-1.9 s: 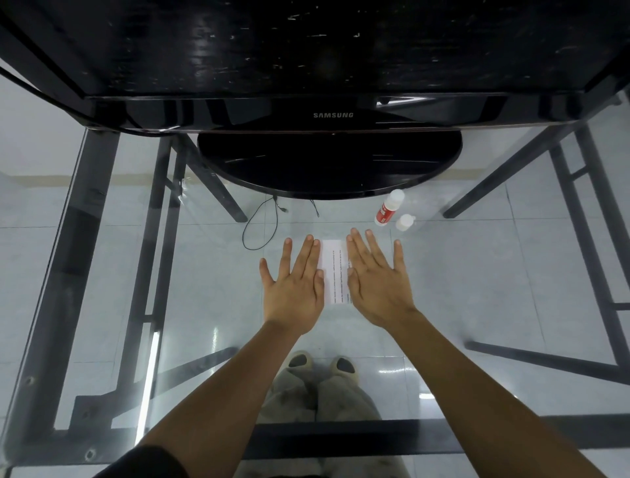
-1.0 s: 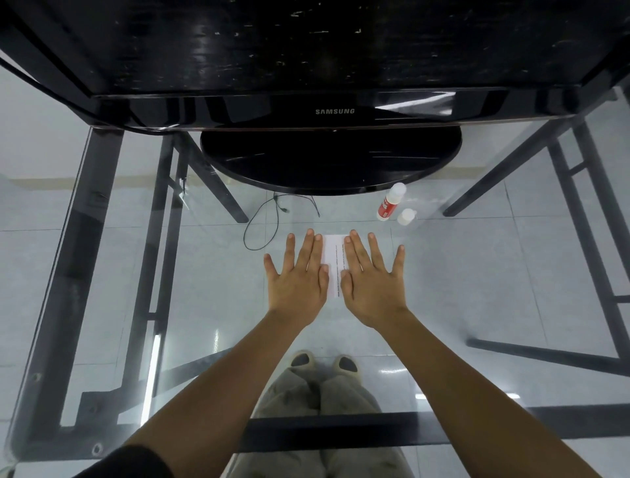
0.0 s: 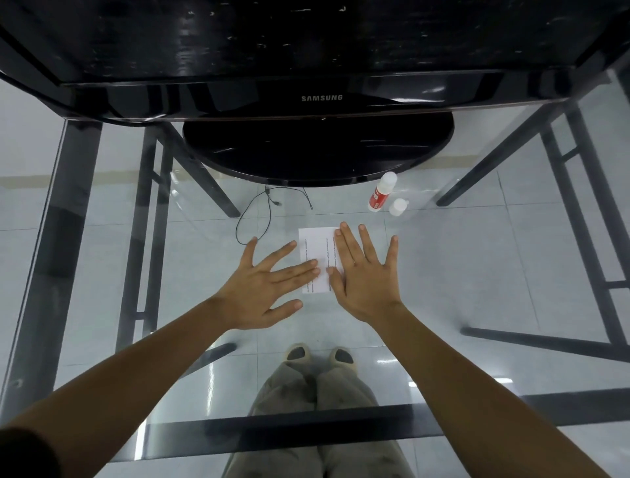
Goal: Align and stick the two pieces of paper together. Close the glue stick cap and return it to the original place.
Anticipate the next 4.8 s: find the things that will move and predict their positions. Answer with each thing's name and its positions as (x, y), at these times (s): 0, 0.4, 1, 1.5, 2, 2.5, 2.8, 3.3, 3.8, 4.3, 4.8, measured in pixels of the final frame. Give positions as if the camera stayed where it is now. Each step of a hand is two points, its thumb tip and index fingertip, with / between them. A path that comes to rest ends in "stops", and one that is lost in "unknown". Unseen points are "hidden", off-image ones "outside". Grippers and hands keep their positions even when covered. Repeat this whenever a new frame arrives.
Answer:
red and white glue stick: (382, 192) (382, 192) (382, 192) (382, 192) (382, 192) (382, 192) (382, 192) (382, 192) (378, 177) (340, 130) (363, 122)
left hand: (299, 299)/(313, 265) (299, 269)/(314, 239) (317, 255)/(302, 220) (311, 264)/(295, 227) (318, 281)/(300, 231) (320, 280)/(303, 227) (311, 248)/(293, 212) (386, 203)/(370, 183) (384, 191)/(376, 181) (336, 136)/(342, 136) (340, 147)/(336, 140)
right hand: (328, 266)/(340, 228) (328, 267)/(341, 229) (328, 266)/(341, 228) (328, 265)/(340, 228) (333, 265)/(340, 228) (336, 261)/(341, 229) (358, 261)/(365, 232) (395, 266)/(412, 235) (395, 261)/(414, 231) (394, 153)/(390, 135) (376, 89)/(349, 111)

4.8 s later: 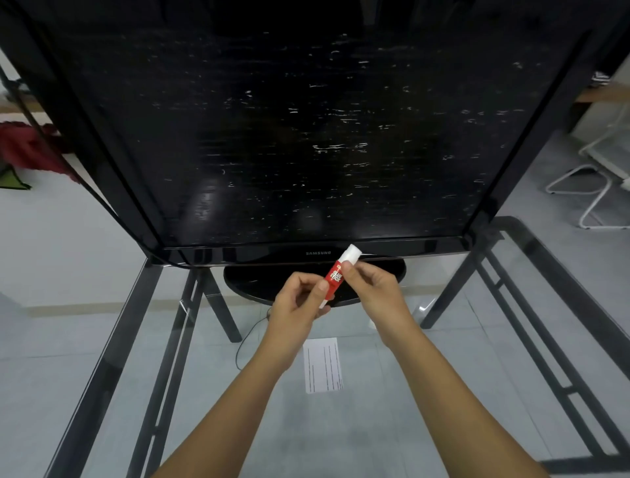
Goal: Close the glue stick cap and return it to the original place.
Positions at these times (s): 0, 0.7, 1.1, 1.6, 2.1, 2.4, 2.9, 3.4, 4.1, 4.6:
red and white glue stick: (338, 275) (342, 258) (339, 259) (337, 254) (334, 257) (328, 264) (337, 262) (336, 261) (327, 275) (327, 279)
white glue stick cap: (373, 323) (373, 323) (373, 323) (373, 323) (373, 323) (373, 323) (373, 323) (373, 323) (360, 284) (351, 268)
left hand: (329, 285)/(327, 282) (320, 271)/(327, 277) (312, 268)/(330, 286) (309, 260)/(325, 285) (311, 261)/(323, 281) (306, 265)/(316, 299) (321, 267)/(330, 275) (330, 272)/(325, 268) (318, 285)/(314, 280) (317, 289)/(316, 277)
right hand: (342, 263)/(332, 270) (344, 248)/(336, 248) (340, 251)/(334, 246) (345, 243)/(336, 241) (343, 247)/(334, 242) (336, 254)/(330, 248) (345, 254)/(337, 253) (379, 306)/(383, 290) (362, 284)/(364, 273) (353, 270)/(352, 259)

